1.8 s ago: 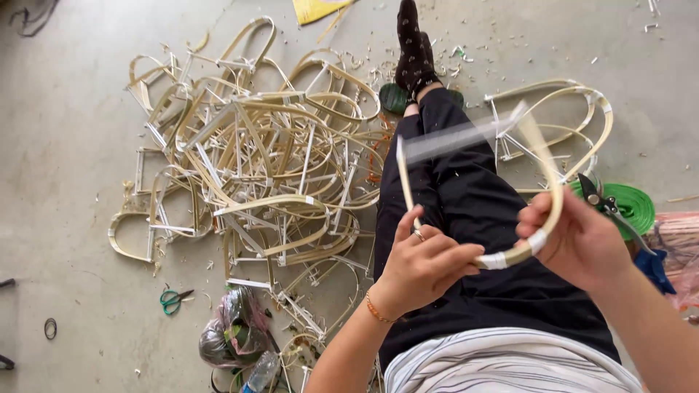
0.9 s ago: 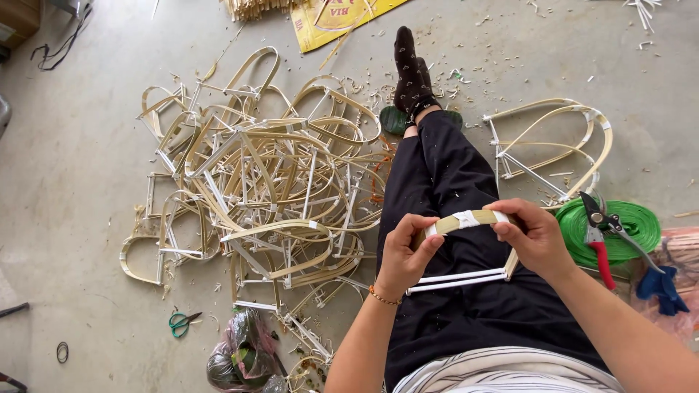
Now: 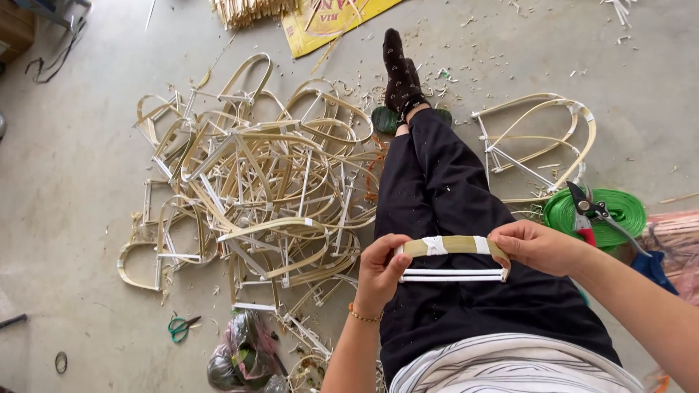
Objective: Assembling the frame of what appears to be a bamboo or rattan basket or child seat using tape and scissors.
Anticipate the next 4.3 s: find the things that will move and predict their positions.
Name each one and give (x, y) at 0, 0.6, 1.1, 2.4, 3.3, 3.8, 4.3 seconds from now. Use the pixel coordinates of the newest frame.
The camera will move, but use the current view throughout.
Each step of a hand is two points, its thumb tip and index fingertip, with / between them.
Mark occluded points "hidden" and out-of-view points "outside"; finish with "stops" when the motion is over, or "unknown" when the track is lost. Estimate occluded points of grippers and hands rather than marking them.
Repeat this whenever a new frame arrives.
U-shaped bamboo frame with white crossbars: (453, 258) (478, 236) (458, 267) (426, 314) (419, 308) (432, 268) (413, 319)
red-handled pruning shears: (593, 221) (593, 221) (593, 221) (593, 221) (593, 221) (593, 221) (586, 235)
left hand: (409, 253)/(413, 245) (458, 318)/(459, 310) (387, 233)/(389, 220) (476, 309)/(472, 307) (469, 326)/(471, 312) (421, 246)/(437, 217) (434, 258)/(446, 247)
right hand: (500, 238)/(500, 259) (548, 184)/(512, 201) (538, 241)/(522, 258) (506, 309)/(526, 328) (484, 326)/(484, 336) (566, 243)/(614, 218) (577, 276)/(579, 272)

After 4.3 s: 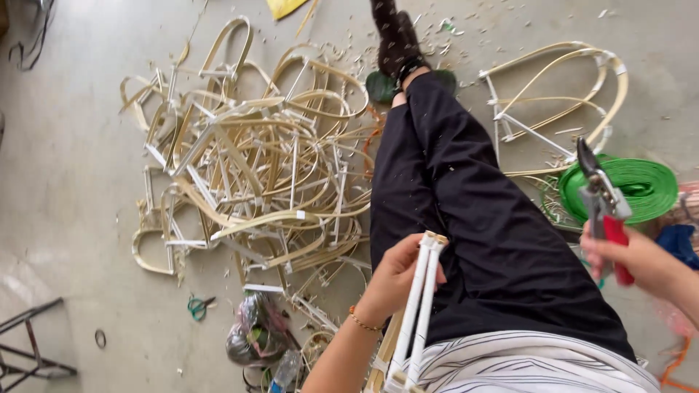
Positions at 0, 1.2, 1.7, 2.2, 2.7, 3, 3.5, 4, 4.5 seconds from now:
U-shaped bamboo frame with white crossbars: (410, 322) (433, 342) (417, 272) (421, 325) (388, 288) (388, 333) (390, 337) (372, 296) (399, 344)
red-handled pruning shears: (604, 210) (502, 277) (500, 216) (473, 207) (492, 284) (459, 267) (459, 267) (459, 267) (522, 275)
left hand: (430, 254)/(443, 242) (452, 258)/(460, 246) (370, 202)/(365, 183) (451, 262)/(455, 235) (398, 245)/(399, 218) (444, 318)/(444, 316) (466, 354)/(457, 345) (396, 259)/(389, 233) (420, 258)/(437, 251)
right hand: (590, 245)/(593, 239) (521, 311)/(509, 268) (489, 255)/(481, 227) (473, 254)/(459, 217) (524, 292)/(514, 248) (497, 305)/(490, 313) (487, 341)/(484, 350) (504, 280)/(498, 217) (552, 323)/(539, 290)

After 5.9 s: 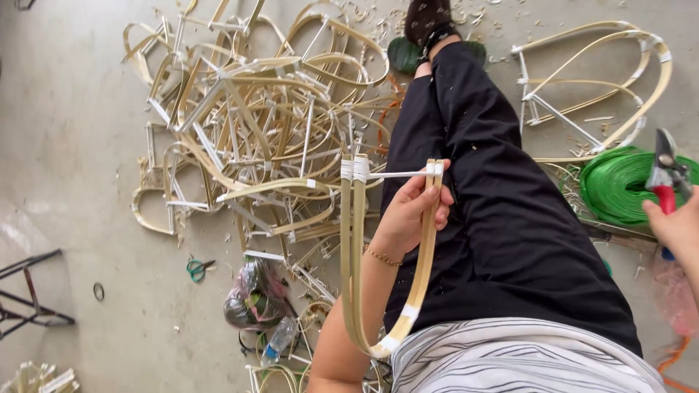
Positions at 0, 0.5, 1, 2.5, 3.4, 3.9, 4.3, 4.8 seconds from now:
U-shaped bamboo frame with white crossbars: (391, 251) (287, 174) (244, 142) stops
U-shaped bamboo frame with white crossbars: (603, 85) (603, 85) (608, 98) (479, 223) (473, 190) (474, 179) (475, 191) (466, 193)
red-handled pruning shears: (666, 177) (653, 195) (671, 195) stops
blue cloth: (668, 253) (668, 253) (668, 253) (668, 253) (664, 261) (563, 232) (462, 203) (493, 135)
left hand: (435, 188)/(447, 165) (273, 182)/(271, 172) (379, 240)/(371, 224) (451, 226)/(463, 221) (450, 233)/(453, 218) (453, 239)/(459, 232) (450, 244)/(457, 228) (455, 254)/(464, 232)
right hand: (640, 205)/(683, 193) (632, 200)/(674, 177) (561, 176)/(570, 160) (535, 290)/(527, 275) (678, 263)/outside unknown

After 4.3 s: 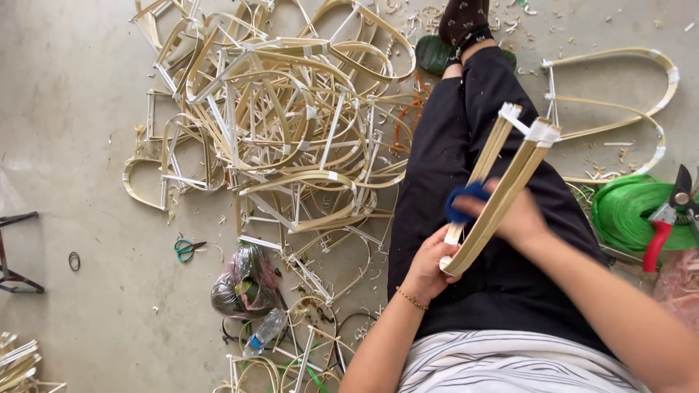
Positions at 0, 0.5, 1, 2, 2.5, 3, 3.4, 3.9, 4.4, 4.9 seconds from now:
U-shaped bamboo frame with white crossbars: (494, 188) (496, 186) (474, 185) (482, 199) (479, 198) (466, 197) (485, 203) (479, 202) (452, 197) (450, 194)
blue cloth: (467, 203) (503, 137) (467, 217) (478, 164) (479, 142) (465, 182) (477, 148) (471, 155) (475, 168) (471, 170)
left hand: (456, 243)/(464, 227) (461, 253)/(471, 231) (455, 246)/(463, 228) (458, 254)/(468, 231) (458, 254)/(470, 232) (456, 249)/(464, 226) (457, 255)/(466, 232) (455, 251)/(466, 229) (453, 252)/(455, 237) (450, 249)/(450, 247)
right hand: (463, 200)/(488, 198) (488, 158)/(509, 148) (466, 200)/(484, 177) (481, 153)/(486, 149) (488, 135)/(483, 145) (469, 159)/(469, 159) (482, 145)/(480, 151) (477, 148)/(476, 150) (465, 158)/(465, 157) (461, 168)/(458, 163)

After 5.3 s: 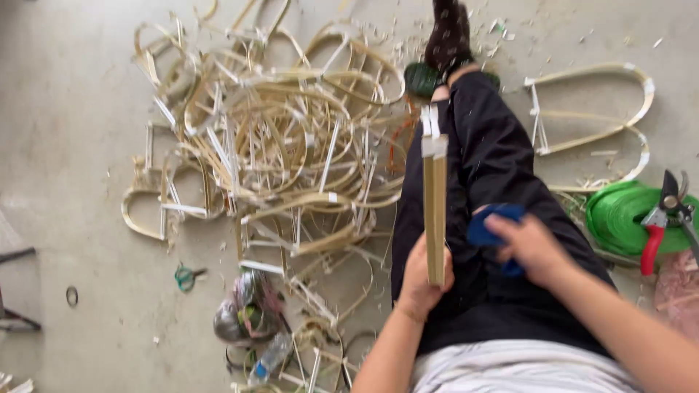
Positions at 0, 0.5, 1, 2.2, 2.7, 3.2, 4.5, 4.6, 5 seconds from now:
U-shaped bamboo frame with white crossbars: (435, 196) (422, 191) (553, 214) (478, 213) (462, 205) (518, 204) (511, 257) (510, 254) (485, 212)
blue cloth: (497, 229) (543, 258) (527, 230) (494, 165) (476, 245) hidden outside stops
left hand: (441, 250)/(445, 239) (444, 253)/(452, 224) (445, 285)/(439, 244) (460, 270)/(466, 246) (452, 263)/(452, 261) (414, 186)/(422, 168) (472, 251)/(473, 231) (469, 246)/(469, 228) (479, 304)/(492, 298)
right hand: (488, 229)/(478, 223) (527, 254)/(516, 247) (513, 222)/(503, 216) (484, 175)/(495, 166) (481, 233)/(489, 217) unknown

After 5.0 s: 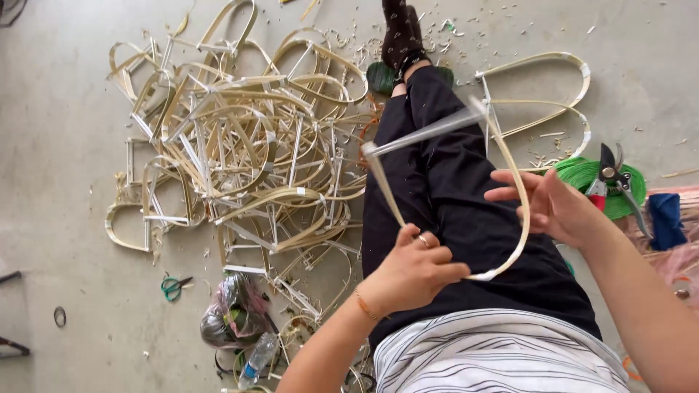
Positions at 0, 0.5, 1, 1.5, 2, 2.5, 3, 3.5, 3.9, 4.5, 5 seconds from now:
U-shaped bamboo frame with white crossbars: (450, 191) (443, 229) (440, 242) (369, 173) (214, 133) stops
U-shaped bamboo frame with white crossbars: (537, 135) (537, 135) (537, 135) (537, 135) (542, 148) (525, 137) (465, 228) (425, 252) (443, 221) (479, 226) (370, 210)
left hand: (451, 279)/(462, 272) (385, 209)/(372, 199) (375, 205)/(381, 211) (325, 204)/(334, 197) (401, 220)/(375, 198) (403, 211)/(379, 190) (391, 206)/(389, 192) (372, 199)/(373, 183) (368, 198)/(356, 181) (448, 265)/(438, 223) (304, 228)/(309, 218)
right hand: (540, 170)/(494, 182) (499, 233)/(487, 209) (504, 266)/(499, 231) (522, 213)/(517, 178) (512, 197)/(509, 194) (589, 113)/(590, 83) (543, 223)/(545, 192) (490, 293)/(491, 241) (506, 211)/(510, 174) (511, 203)/(504, 175) (505, 195)/(491, 169)

